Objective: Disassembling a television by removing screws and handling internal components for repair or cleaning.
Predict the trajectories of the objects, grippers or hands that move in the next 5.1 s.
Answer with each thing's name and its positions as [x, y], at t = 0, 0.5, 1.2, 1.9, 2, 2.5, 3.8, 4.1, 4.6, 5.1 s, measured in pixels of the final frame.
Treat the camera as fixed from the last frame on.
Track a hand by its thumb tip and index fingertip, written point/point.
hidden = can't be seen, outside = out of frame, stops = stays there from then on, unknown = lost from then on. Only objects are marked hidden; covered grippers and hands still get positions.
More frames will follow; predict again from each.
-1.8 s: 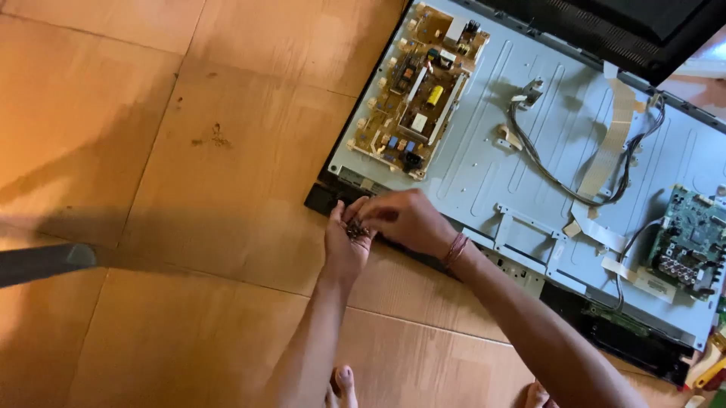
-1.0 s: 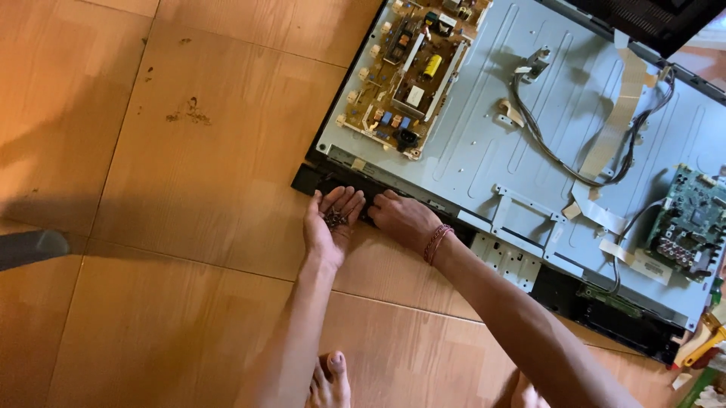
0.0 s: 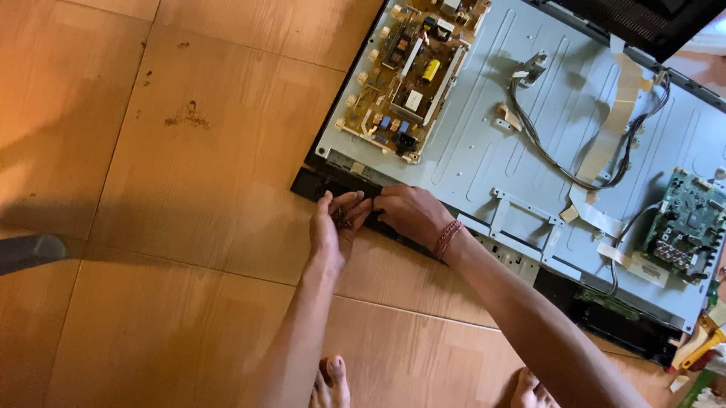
handful of small dark screws: [341, 218] [340, 220] [338, 220] [339, 217] [345, 216] [329, 221] [327, 219] [327, 219] [354, 213] [346, 216]
left hand: [326, 192]/[352, 194] [326, 193]/[349, 195] [322, 194]/[345, 195] [324, 192]/[348, 192] [333, 189]/[358, 190] [313, 197]/[330, 205] [308, 196]/[326, 196] [307, 196]/[328, 197] [340, 187]/[359, 193] [330, 188]/[338, 204]
right hand: [386, 214]/[384, 213] [396, 216]/[391, 212] [390, 220]/[379, 210] [384, 222]/[388, 224] [380, 220]/[384, 221] [377, 220]/[371, 213] [374, 223]/[374, 220] [374, 223]/[378, 219] [370, 209]/[373, 209] [404, 228]/[402, 223]

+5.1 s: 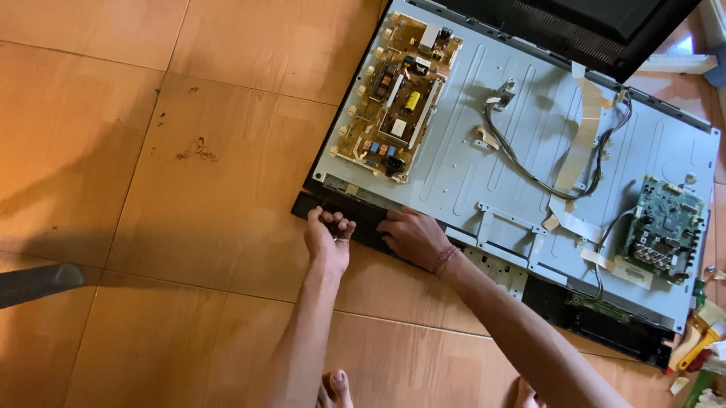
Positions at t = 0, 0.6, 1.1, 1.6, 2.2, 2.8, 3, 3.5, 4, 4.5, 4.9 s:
handful of small dark screws: [334, 230] [330, 231] [332, 231] [333, 234] [337, 235] [340, 240] [380, 240] [424, 260] [366, 240] [535, 287] [644, 380]
left hand: [317, 205]/[325, 219] [314, 206]/[323, 221] [317, 206]/[325, 220] [317, 207]/[326, 222] [323, 210]/[332, 225] [327, 213]/[337, 226] [372, 212]/[384, 225] [431, 236]/[430, 249] [378, 210]/[372, 226] [537, 255]/[539, 275] [649, 357]/[649, 381]
right hand: [388, 237]/[386, 233] [413, 235]/[397, 231] [416, 240]/[399, 231] [409, 239]/[394, 227] [420, 224]/[389, 235] [439, 226]/[415, 212] [459, 228]/[457, 200] [616, 345]/[618, 336] [658, 360]/[658, 352] [655, 354]/[653, 348] [668, 406]/[665, 396]

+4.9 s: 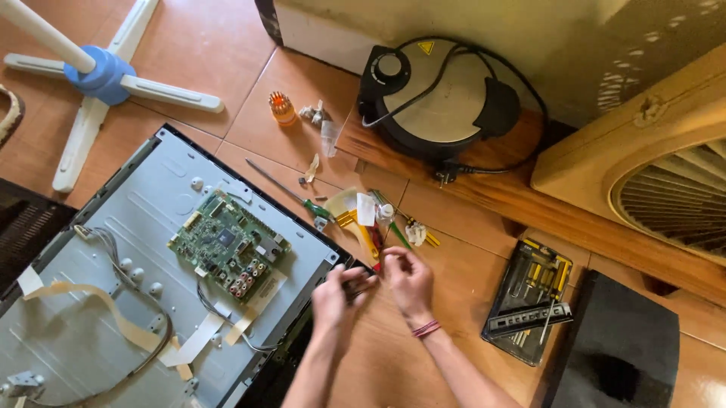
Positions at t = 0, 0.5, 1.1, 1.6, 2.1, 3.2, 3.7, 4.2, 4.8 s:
handful of small dark screws: [351, 290] [387, 255] [399, 251] [402, 256] stops
yellow-handled screwdriver: [425, 233] [425, 233] [424, 220] [423, 208] [384, 235] outside outside outside outside
left hand: [337, 268]/[361, 272] [378, 237]/[385, 233] [385, 245]/[391, 232] [373, 253]/[382, 242] [316, 283]/[324, 269] outside outside outside outside
right hand: [389, 259]/[383, 253] [399, 240]/[392, 228] [399, 208]/[408, 205] [418, 207]/[418, 205] [363, 228]/[367, 228] outside outside outside outside

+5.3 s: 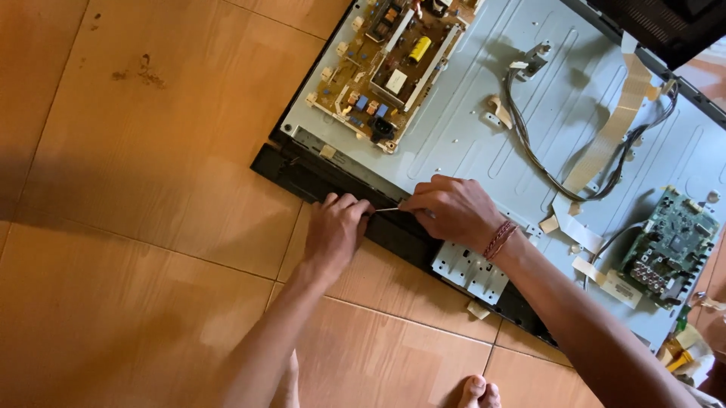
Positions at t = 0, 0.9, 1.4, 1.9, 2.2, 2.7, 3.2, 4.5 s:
yellow-handled screwdriver: [397, 209] [439, 225] [469, 245] hidden hidden outside outside outside
left hand: [364, 218]/[370, 211] [374, 204]/[369, 201] [417, 200]/[424, 199] outside outside [576, 316]/[576, 302] [540, 298]/[539, 289] [478, 272]/[507, 258]
right hand: [420, 208]/[412, 212] [440, 224]/[432, 221] [444, 206]/[433, 206] outside outside outside outside outside

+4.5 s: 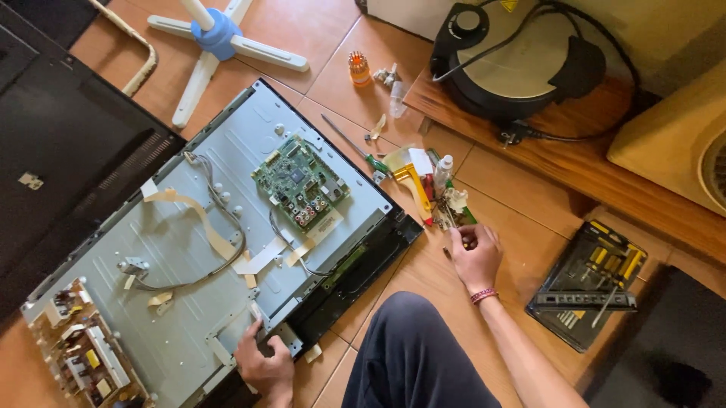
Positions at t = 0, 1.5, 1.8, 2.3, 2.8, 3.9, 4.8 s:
yellow-handled screwdriver: [462, 235] [459, 234] [460, 234] [482, 212] [487, 258] stops
left hand: [268, 344]/[259, 320] [269, 346]/[261, 324] [270, 343]/[261, 321] [248, 354]/[243, 334] [203, 382]/[206, 372] [150, 404]/[114, 398] outside/[121, 402]
right hand: [454, 230]/[460, 237] [453, 229]/[458, 225] [453, 228]/[456, 227] [465, 207]/[480, 207] [310, 254]/[315, 241] outside/[119, 401] outside/[109, 406]

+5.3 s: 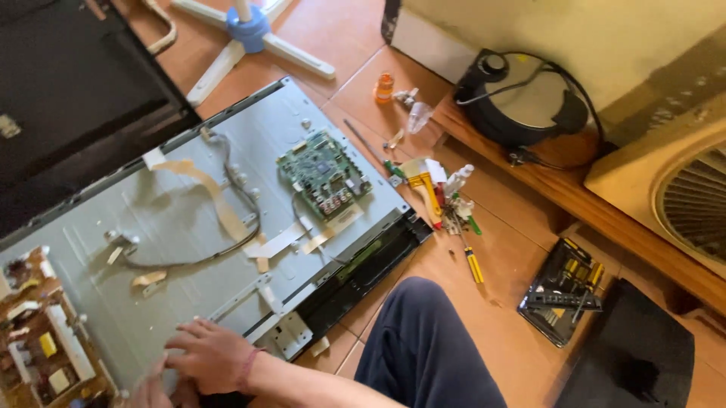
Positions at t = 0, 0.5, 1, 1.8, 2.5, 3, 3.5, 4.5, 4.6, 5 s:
left hand: [189, 370]/[162, 357] [313, 298]/[305, 262] [362, 277]/[347, 228] [371, 273]/[349, 234] stops
right hand: [192, 373]/[172, 359] [334, 251]/[330, 243] [444, 243]/[442, 230] [449, 231]/[449, 221] [455, 229]/[454, 219] [457, 227]/[453, 218] [454, 226]/[453, 223] [461, 234]/[462, 232] [465, 238]/[466, 234] [464, 229]/[462, 223]

